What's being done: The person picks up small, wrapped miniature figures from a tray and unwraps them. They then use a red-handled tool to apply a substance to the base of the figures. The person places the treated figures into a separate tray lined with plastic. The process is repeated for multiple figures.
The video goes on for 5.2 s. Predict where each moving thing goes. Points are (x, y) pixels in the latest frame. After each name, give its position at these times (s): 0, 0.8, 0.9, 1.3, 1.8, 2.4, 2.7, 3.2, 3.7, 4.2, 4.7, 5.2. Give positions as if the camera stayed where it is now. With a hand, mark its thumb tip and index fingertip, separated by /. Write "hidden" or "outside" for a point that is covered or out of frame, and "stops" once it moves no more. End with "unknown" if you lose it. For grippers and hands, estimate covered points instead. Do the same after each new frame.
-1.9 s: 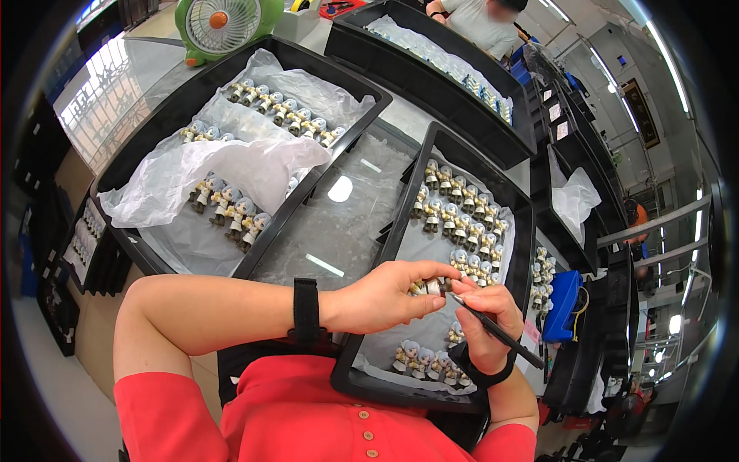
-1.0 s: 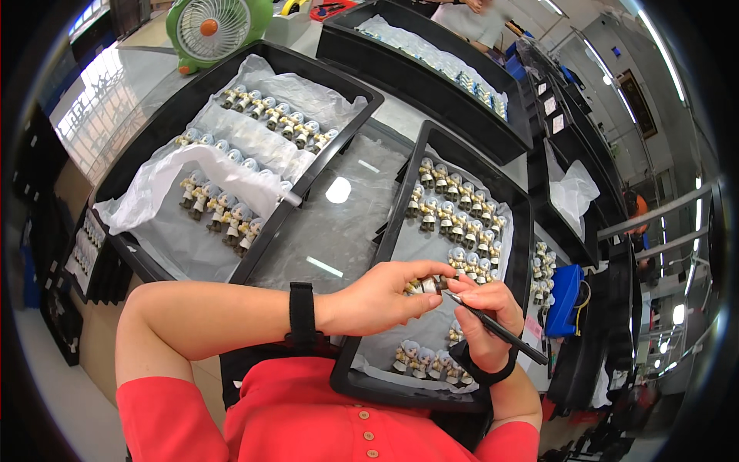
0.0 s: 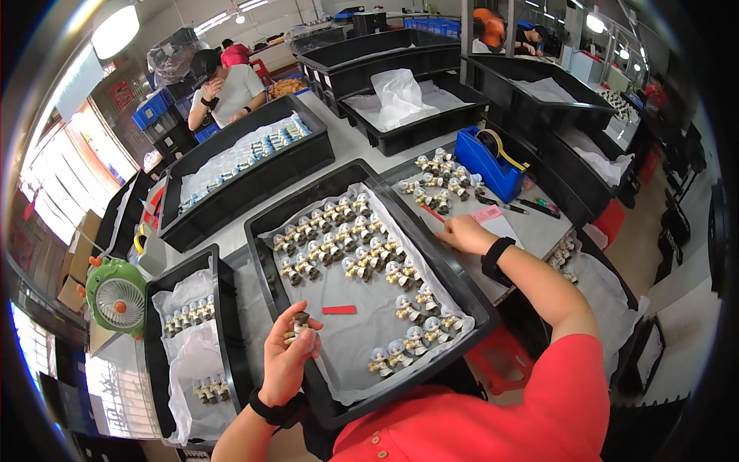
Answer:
small white and gold figurine: (298, 329) (303, 321) (304, 319) (315, 319) (321, 319) (323, 320) (323, 320) (302, 309) (296, 311) (301, 315) (287, 321) (283, 326)
red-handled brush: (443, 222) (354, 226) (345, 252) (353, 277) (355, 286) (361, 282) (348, 269) (343, 288) (343, 278) (362, 300) (353, 265) (375, 190)
left hand: (308, 332)/(303, 304) (312, 325)/(307, 295) (314, 324)/(309, 294) (325, 326)/(321, 294) (333, 328)/(324, 294) (334, 328)/(328, 299) (333, 332)/(326, 301) (298, 312)/(307, 296) (287, 307)/(292, 284) (299, 310)/(302, 293) (281, 304)/(286, 299) (264, 307)/(285, 294)
right hand: (437, 234)/(447, 233) (331, 249)/(333, 243) (315, 282)/(315, 275) (324, 306)/(321, 298) (325, 317)/(320, 307) (327, 314)/(325, 305) (321, 287)/(316, 280) (326, 317)/(312, 301) (321, 301)/(316, 287) (326, 336)/(322, 317) (323, 288)/(324, 282) (358, 200)/(354, 210)

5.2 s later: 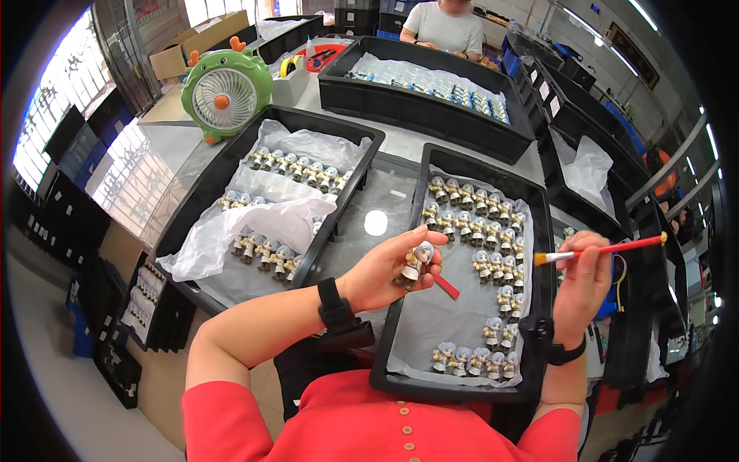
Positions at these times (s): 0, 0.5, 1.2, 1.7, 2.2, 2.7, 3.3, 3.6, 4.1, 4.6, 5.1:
small white and gold figurine: (416, 264) (415, 277) (315, 286) hidden hidden hidden hidden hidden (229, 235) (233, 236) hidden
red-handled brush: (600, 249) (552, 288) hidden hidden hidden hidden hidden hidden hidden hidden hidden
thin white wrapping sheet: (248, 228) (248, 228) (248, 228) (259, 228) (267, 214) (268, 218) (263, 219) (265, 222) (274, 217) (267, 219) (238, 230)
left hand: (419, 235)/(441, 240) (430, 274)/(443, 263) (324, 309)/(330, 293) (217, 227)/(221, 204) (237, 223)/(236, 225) (245, 229)/(244, 225) (239, 225)/(240, 205) (237, 207)/(237, 206) (231, 226)/(242, 218) (238, 232)/(240, 216) (227, 208)/(225, 200)
right hand: (585, 243)/(572, 243) (548, 296)/(548, 290) (551, 275)/(546, 259) (471, 293)/(459, 276) (471, 287)/(461, 272) (468, 284)/(459, 270) (464, 288)/(454, 274) (459, 291)/(451, 277) (461, 292)/(452, 277) (460, 295)/(451, 281) (436, 310)/(430, 294)

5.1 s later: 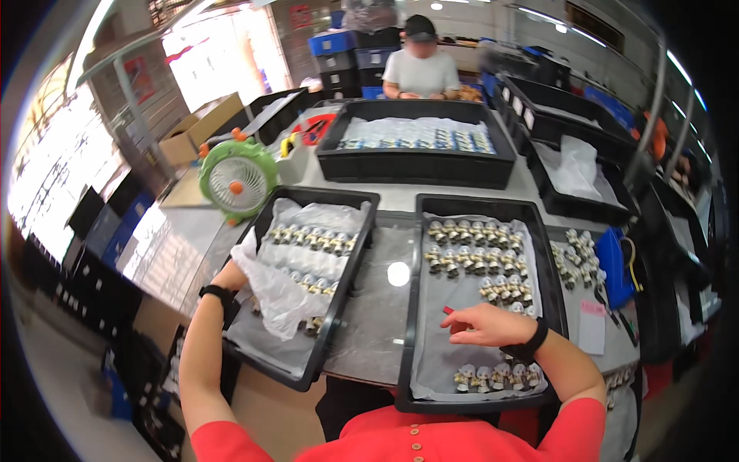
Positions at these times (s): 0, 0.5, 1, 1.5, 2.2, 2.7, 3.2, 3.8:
thin white wrapping sheet: (275, 293) (302, 269) (288, 259) stops
left hand: (262, 275)/(260, 268) (291, 245)/(293, 229) (360, 238)/(354, 212) (457, 311)/(458, 268) (455, 288)/(463, 270) (445, 286)/(462, 278) (444, 287)/(459, 270) (441, 284)/(456, 267)
right hand: (455, 339)/(449, 327) (483, 289)/(480, 279) (483, 297)/(474, 281) (483, 306)/(483, 288) (464, 305)/(468, 272) (455, 324)/(458, 271) (456, 318)/(467, 260) (454, 315)/(460, 266)

